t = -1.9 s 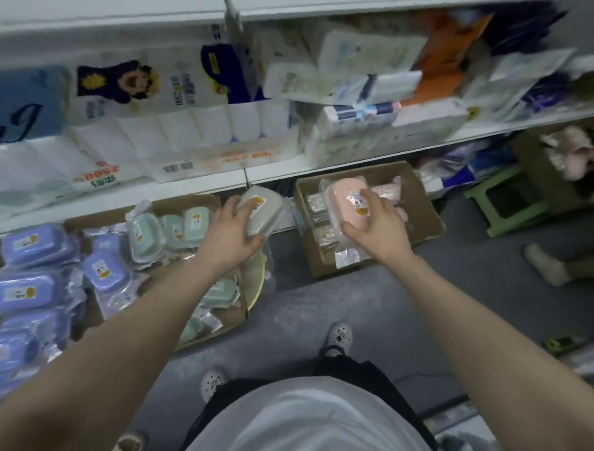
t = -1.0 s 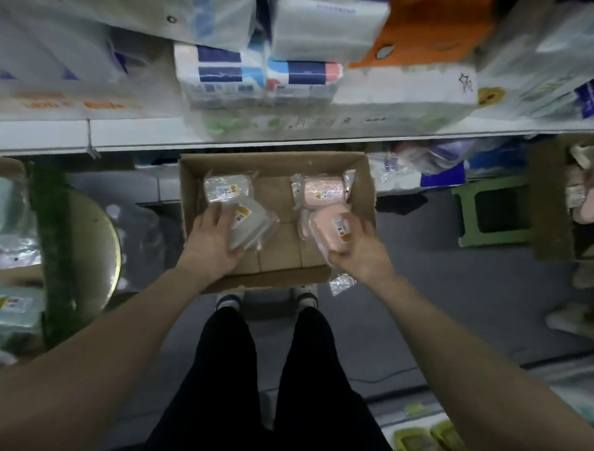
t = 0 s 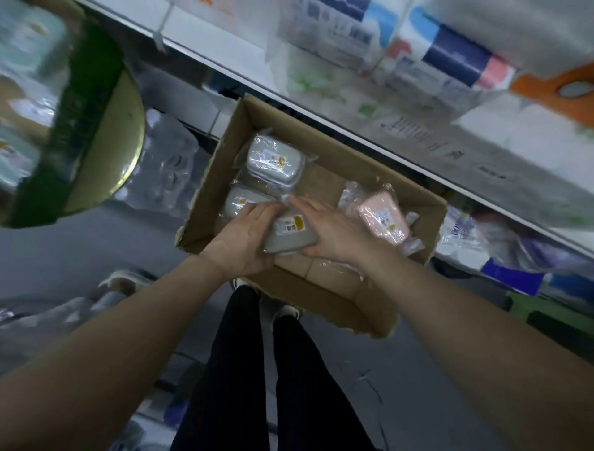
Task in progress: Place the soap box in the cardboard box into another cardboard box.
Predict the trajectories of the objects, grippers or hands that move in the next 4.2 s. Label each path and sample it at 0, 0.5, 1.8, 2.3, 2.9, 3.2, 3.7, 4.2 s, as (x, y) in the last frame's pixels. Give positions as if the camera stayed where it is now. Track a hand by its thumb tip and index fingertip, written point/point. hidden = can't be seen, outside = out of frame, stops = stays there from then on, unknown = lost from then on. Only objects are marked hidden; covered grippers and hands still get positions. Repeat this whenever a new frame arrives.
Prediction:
grey wrapped soap box: (291, 232) (269, 147) (267, 154) stops
green wrapped soap box: (7, 160) (7, 160) (7, 160) (7, 160) outside outside outside (12, 9)
left hand: (270, 261)/(280, 210) (226, 196)/(203, 152) outside outside outside outside outside outside
right hand: (299, 252)/(291, 192) (277, 172)/(281, 126) (107, 126)/(71, 29) outside outside outside outside outside

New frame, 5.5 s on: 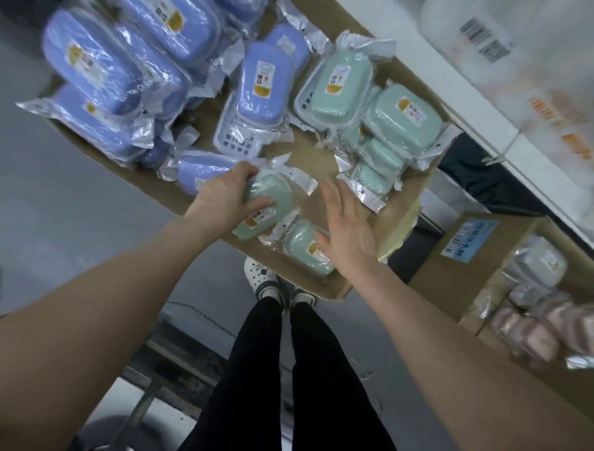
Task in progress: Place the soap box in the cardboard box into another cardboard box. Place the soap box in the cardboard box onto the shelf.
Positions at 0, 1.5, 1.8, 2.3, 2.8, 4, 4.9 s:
green wrapped soap box: (263, 205) (347, 174) (352, 188) (359, 185) hidden (354, 205) (354, 205)
green wrapped soap box: (339, 88) (335, 115) (358, 114) (358, 114) (327, 148) (380, 195) (380, 195)
blue wrapped soap box: (204, 173) (204, 173) (204, 173) (204, 173) (204, 173) (223, 188) outside
blue wrapped soap box: (264, 84) (267, 93) (254, 75) (254, 75) (254, 75) (272, 88) hidden
left hand: (273, 203)/(254, 174) (265, 118)/(280, 62) (295, 115)/(304, 86) (319, 87)/(321, 80) (313, 106)/(310, 116) (196, 193)/(231, 160) outside
right hand: (314, 231)/(324, 179) (292, 129)/(331, 72) (329, 206)/(369, 181) (359, 176)/(377, 162) (313, 172)/(368, 120) (248, 97)/(296, 62) unknown

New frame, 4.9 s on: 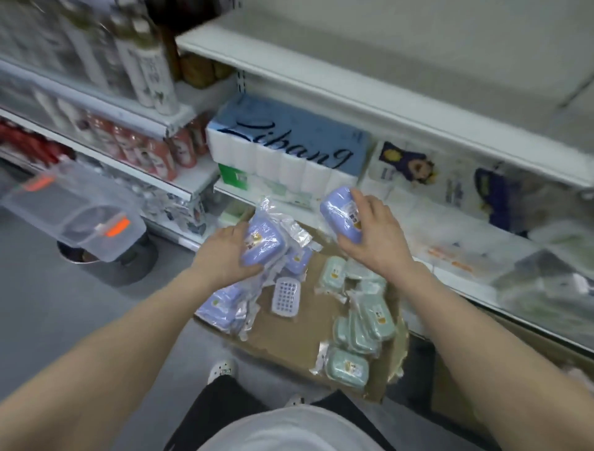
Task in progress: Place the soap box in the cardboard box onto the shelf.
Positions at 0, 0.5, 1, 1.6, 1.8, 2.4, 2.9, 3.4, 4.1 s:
blue wrapped soap box: (262, 242) (245, 88) (239, 35) (249, 28) (249, 29) (266, 7) (269, 7) (272, 9) (256, 7)
blue wrapped soap box: (342, 214) (343, 89) (314, 42) (310, 54) (312, 52) (305, 21) (298, 8) (299, 15) (304, 20)
left hand: (264, 266)/(244, 227) (244, 116)/(224, 64) (226, 38)/(254, 15) (256, 44)/(240, 12) (248, 42)/(236, 13) (262, 17)/(269, 3) (263, 20)/outside (264, 21)/outside (259, 38)/(261, 19)
right hand: (341, 237)/(354, 194) (340, 110)/(360, 63) (306, 50)/(332, 21) (302, 67)/(321, 41) (303, 64)/(322, 39) (300, 26)/(314, 9) (300, 19)/outside (306, 29)/(305, 5) (316, 61)/(324, 30)

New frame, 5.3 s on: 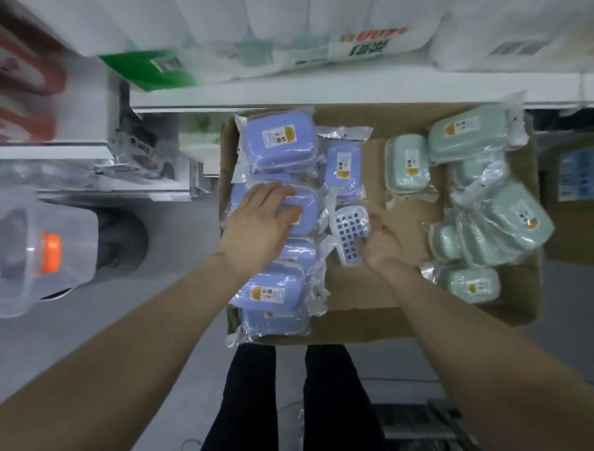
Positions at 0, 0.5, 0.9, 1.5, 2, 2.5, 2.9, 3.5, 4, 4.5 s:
blue wrapped soap box: (351, 234) (387, 196) (331, 162) (287, 154) (286, 140) hidden hidden hidden hidden hidden
blue wrapped soap box: (343, 168) (343, 168) (354, 188) (349, 184) (392, 152) outside hidden hidden hidden hidden
left hand: (281, 222)/(291, 212) (338, 204)/(326, 168) (336, 144)/(310, 144) (291, 179)/(270, 133) (279, 185)/(251, 107) unknown
right hand: (356, 238)/(371, 220) (419, 199)/(410, 193) (356, 184)/(343, 183) (340, 195)/(366, 161) (374, 176)/(431, 124) unknown

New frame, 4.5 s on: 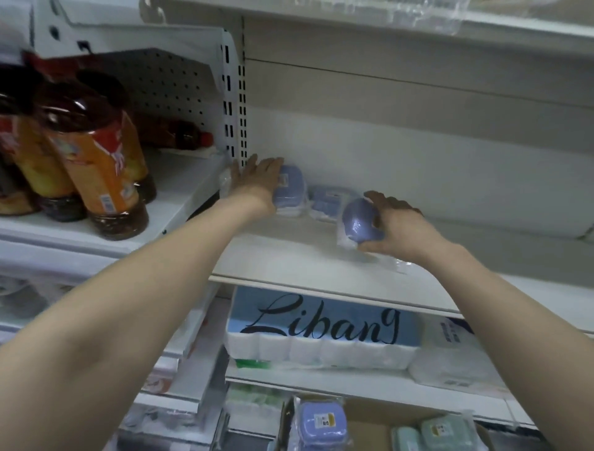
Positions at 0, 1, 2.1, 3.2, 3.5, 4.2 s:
blue wrapped soap box: (362, 220) (328, 184) (335, 190) stops
left hand: (270, 204)/(279, 156) (277, 209)/(287, 174) (334, 391)/(329, 350) outside outside outside
right hand: (361, 246)/(367, 197) (330, 194)/(329, 183) (431, 385)/(422, 342) outside outside/(345, 450) outside/(393, 414)

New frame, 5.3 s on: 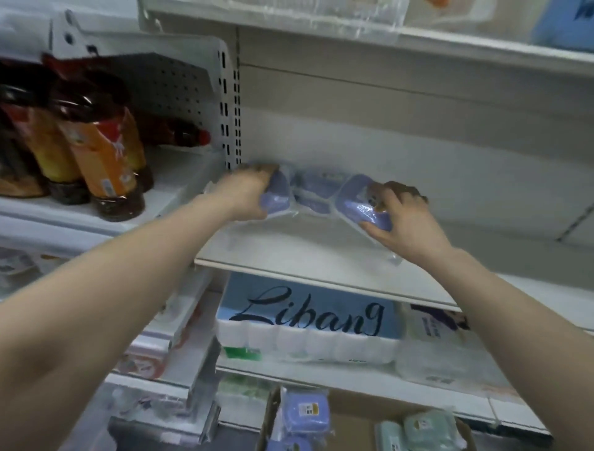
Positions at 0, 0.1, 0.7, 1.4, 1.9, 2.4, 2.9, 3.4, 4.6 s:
large blue wrapped soap box: (273, 192) (274, 177) (275, 154) (280, 155) (277, 157) hidden hidden hidden hidden
large blue wrapped soap box: (364, 203) (358, 188) (320, 158) (318, 160) (330, 167) hidden hidden hidden hidden
left hand: (268, 206)/(273, 168) (266, 192)/(276, 154) (271, 165)/(283, 153) (275, 176)/(280, 153) (292, 201)/(294, 182) (311, 366)/(304, 336) outside outside outside
right hand: (365, 222)/(373, 194) (361, 209)/(369, 179) (327, 179)/(329, 155) (336, 180)/(329, 161) (356, 204)/(356, 183) (395, 352)/(389, 318) outside outside outside

